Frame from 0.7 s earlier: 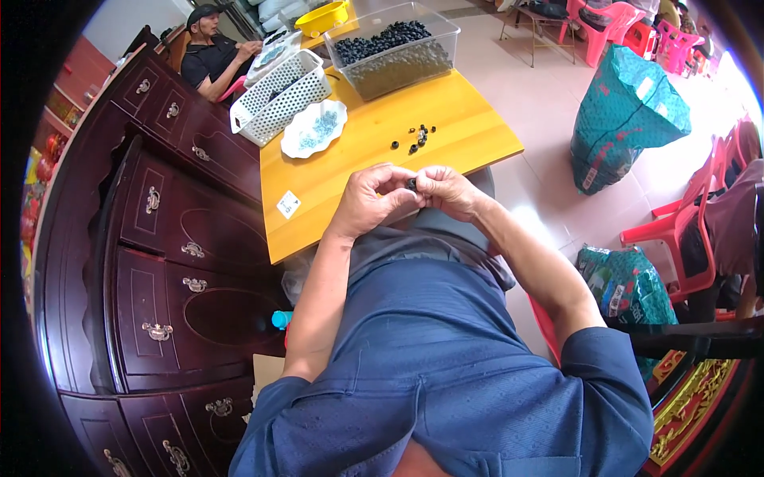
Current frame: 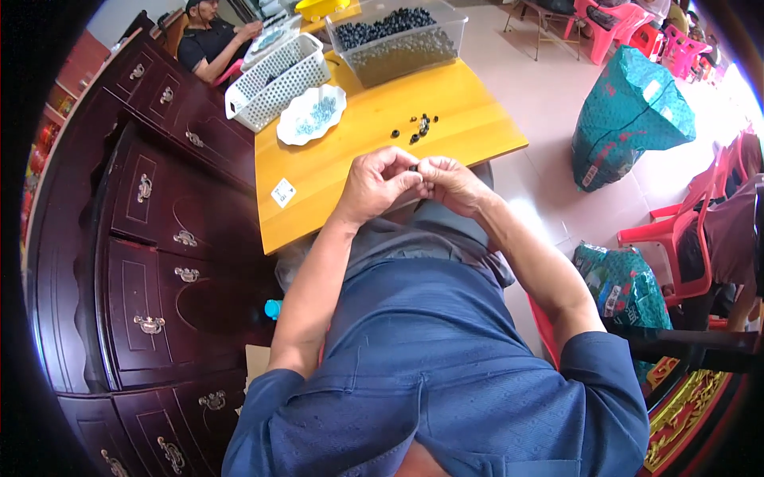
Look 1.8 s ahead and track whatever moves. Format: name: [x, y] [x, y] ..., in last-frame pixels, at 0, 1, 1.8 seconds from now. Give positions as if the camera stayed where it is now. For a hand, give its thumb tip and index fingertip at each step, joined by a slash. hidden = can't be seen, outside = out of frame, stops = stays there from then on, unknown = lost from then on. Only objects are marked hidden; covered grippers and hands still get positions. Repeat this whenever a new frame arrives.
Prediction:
small black plastic part: [414, 168] [264, 67] hidden
left hand: [419, 177]/[418, 169] [270, 70]/[266, 66] [359, 102]/[361, 99]
right hand: [422, 163]/[419, 176] [410, 180]/[400, 188] [392, 171]/[378, 180]

